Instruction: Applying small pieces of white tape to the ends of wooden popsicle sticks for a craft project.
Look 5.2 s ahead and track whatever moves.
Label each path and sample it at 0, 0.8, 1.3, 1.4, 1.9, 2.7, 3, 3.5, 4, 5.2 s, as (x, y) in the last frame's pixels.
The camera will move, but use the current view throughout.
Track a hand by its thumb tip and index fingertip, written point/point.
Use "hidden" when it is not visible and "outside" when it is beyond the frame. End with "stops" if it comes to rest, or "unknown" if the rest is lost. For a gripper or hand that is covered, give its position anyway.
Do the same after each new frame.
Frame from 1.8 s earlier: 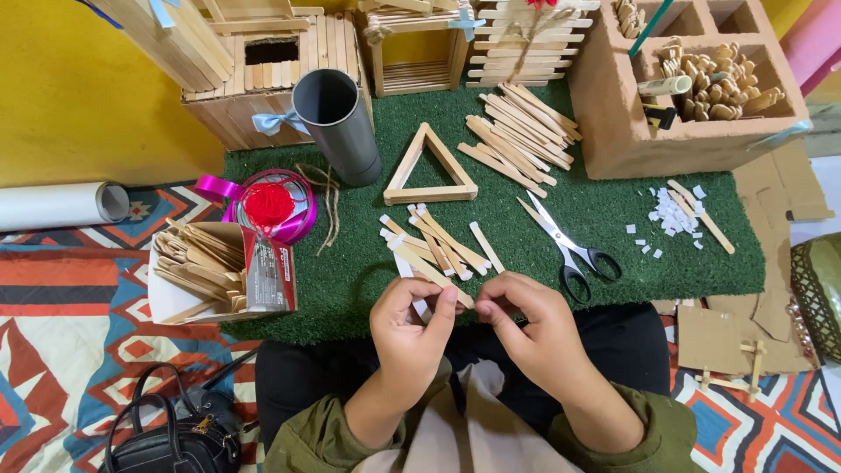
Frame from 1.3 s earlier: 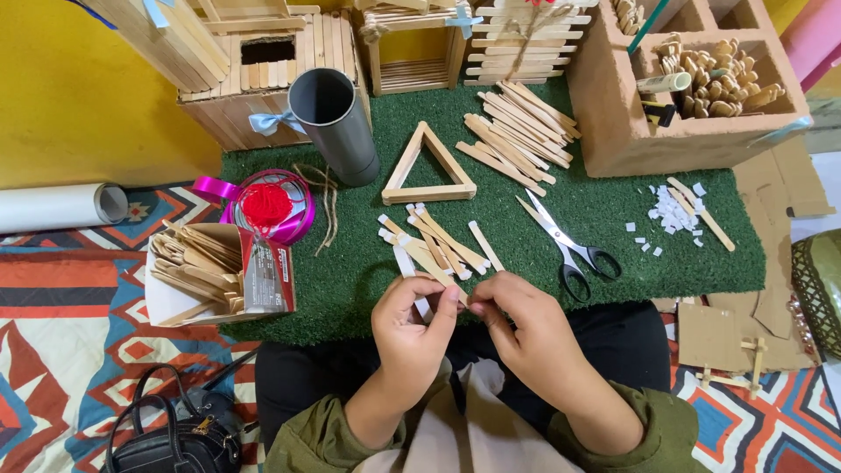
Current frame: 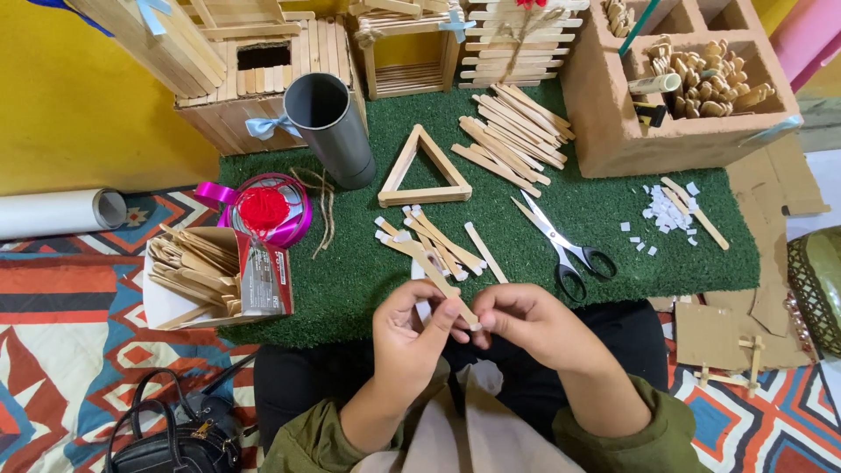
wooden popsicle stick with taped ends: (444, 285) (457, 293) (497, 234) stops
roll of white tape: (420, 286) (427, 288) (385, 266) (394, 268) (406, 273) (447, 278) (427, 273) (400, 296) (420, 310) (427, 310)
black-handled scissors: (561, 243) (561, 243) (561, 243) (561, 243) (561, 243) (561, 243) (561, 243) (566, 260) (498, 301) (484, 308)
left hand: (454, 307)/(451, 298) (469, 324)/(463, 297) (412, 300)/(398, 255) (420, 304)/(420, 271) (432, 308)/(414, 252) (455, 327)/(465, 288) (435, 303)/(440, 284) (410, 298)/(410, 269) (430, 322)/(431, 287) (437, 333)/(453, 304)
right hand: (480, 319)/(479, 330) (496, 320)/(492, 313) (524, 274)/(525, 262) (525, 272)/(529, 256) (515, 270)/(526, 249) (470, 315)/(469, 302) (534, 279)/(533, 241) (593, 295)/(584, 260) (543, 348)/(507, 304) (532, 342)/(497, 293)

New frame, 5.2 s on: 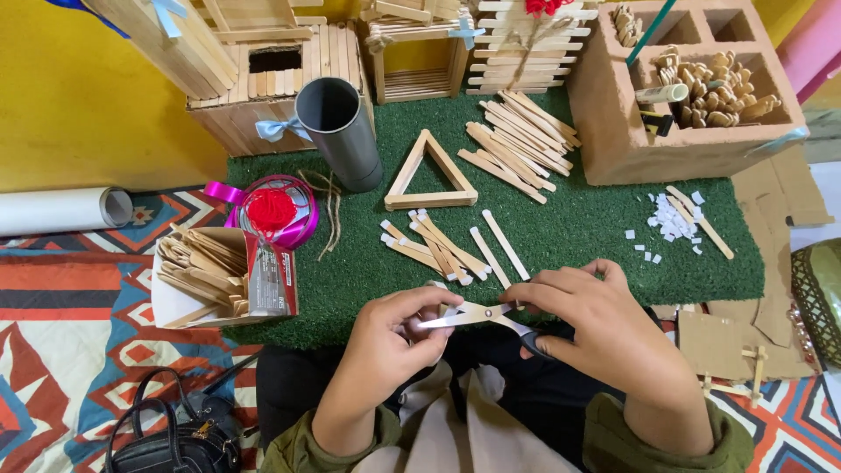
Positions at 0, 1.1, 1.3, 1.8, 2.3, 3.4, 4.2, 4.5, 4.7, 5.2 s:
roll of white tape: (434, 315) (439, 334) (451, 339) (460, 335) (480, 337) (366, 267) stops
black-handled scissors: (491, 314) (552, 249) (563, 254) stops
wooden popsicle stick: (499, 175) (499, 175) (499, 175) (499, 175) (499, 175) (522, 173) (438, 284) (476, 317) (483, 329) (481, 322)
small piece of white tape: hidden hidden (464, 312) (470, 279) (488, 270) hidden hidden (498, 285) (480, 293) (475, 290)
left hand: (444, 338)/(460, 309) (445, 339)/(455, 296) (460, 340)/(472, 301) (466, 350)/(469, 272) (485, 369)/(486, 271) (411, 278)/(408, 243) (435, 280)/(443, 271) (477, 314)/(469, 270) (478, 312)/(481, 279) (481, 304)/(474, 288)
right hand: (537, 349)/(503, 299) (551, 271)/(554, 246) (471, 308)/(479, 304) (483, 287)/(486, 274) (490, 282)/(494, 281) (555, 198)/(566, 178) (473, 318)/(488, 295) (506, 291)/(507, 291) (490, 296)/(488, 294) (484, 297)/(482, 295)

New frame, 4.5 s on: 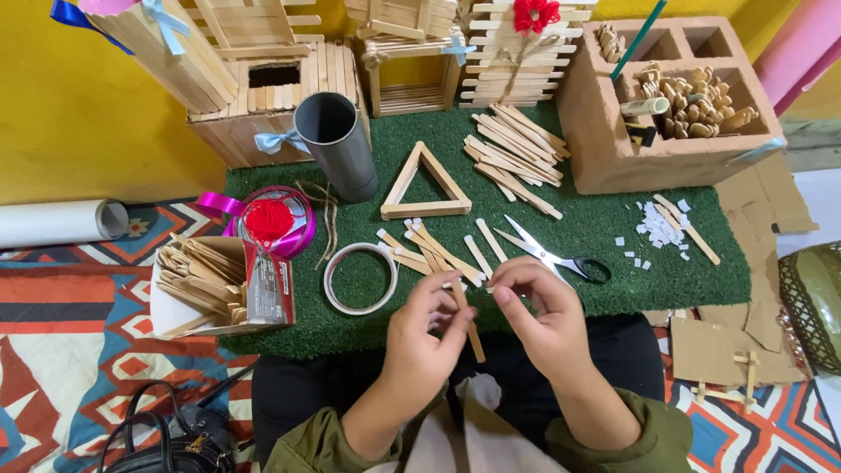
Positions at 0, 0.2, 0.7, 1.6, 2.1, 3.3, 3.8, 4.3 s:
small piece of white tape: (490, 289) (472, 297) (464, 296) (465, 291) (466, 297) hidden hidden (463, 295)
left hand: (470, 318)/(461, 275) (471, 316)/(473, 284) (473, 308)/(467, 292) (471, 308)/(465, 296) (470, 308)/(468, 293) (464, 311)/(465, 298) (467, 320)/(471, 305) (468, 310)/(464, 298)
right hand: (498, 295)/(499, 295) (482, 300)/(480, 298) (476, 301)/(474, 299) (476, 296)/(474, 292) (474, 299)/(475, 293) (468, 307)/(480, 306) (476, 313)/(494, 296) (486, 300)/(486, 290)

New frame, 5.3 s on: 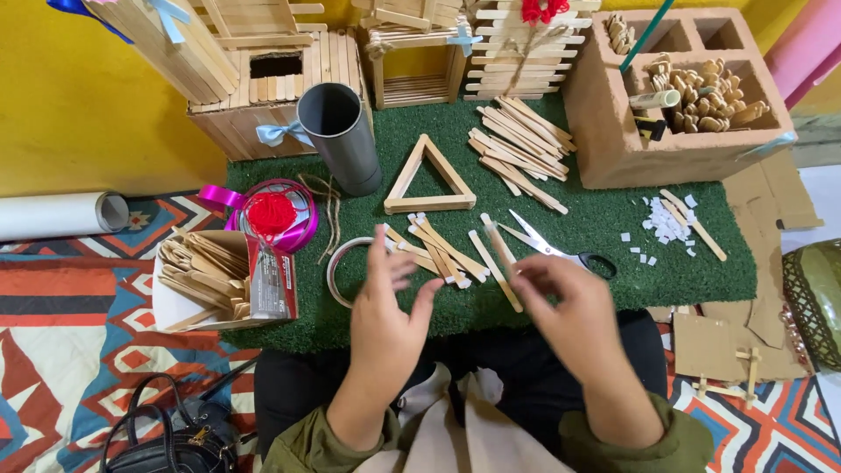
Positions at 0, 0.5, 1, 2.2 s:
roll of white tape: (356, 272) (362, 267) (377, 272) (432, 284)
black-handled scissors: (551, 251) (551, 251) (560, 264) (479, 310)
small piece of white tape: (486, 219) (502, 226) stops
left hand: (443, 286)/(378, 226) (396, 279)/(386, 233) (389, 287)/(378, 254) (437, 325)/(451, 300)
right hand: (515, 288)/(513, 269) (533, 267)/(539, 266) (580, 305)/(576, 264) (524, 349)/(497, 308)

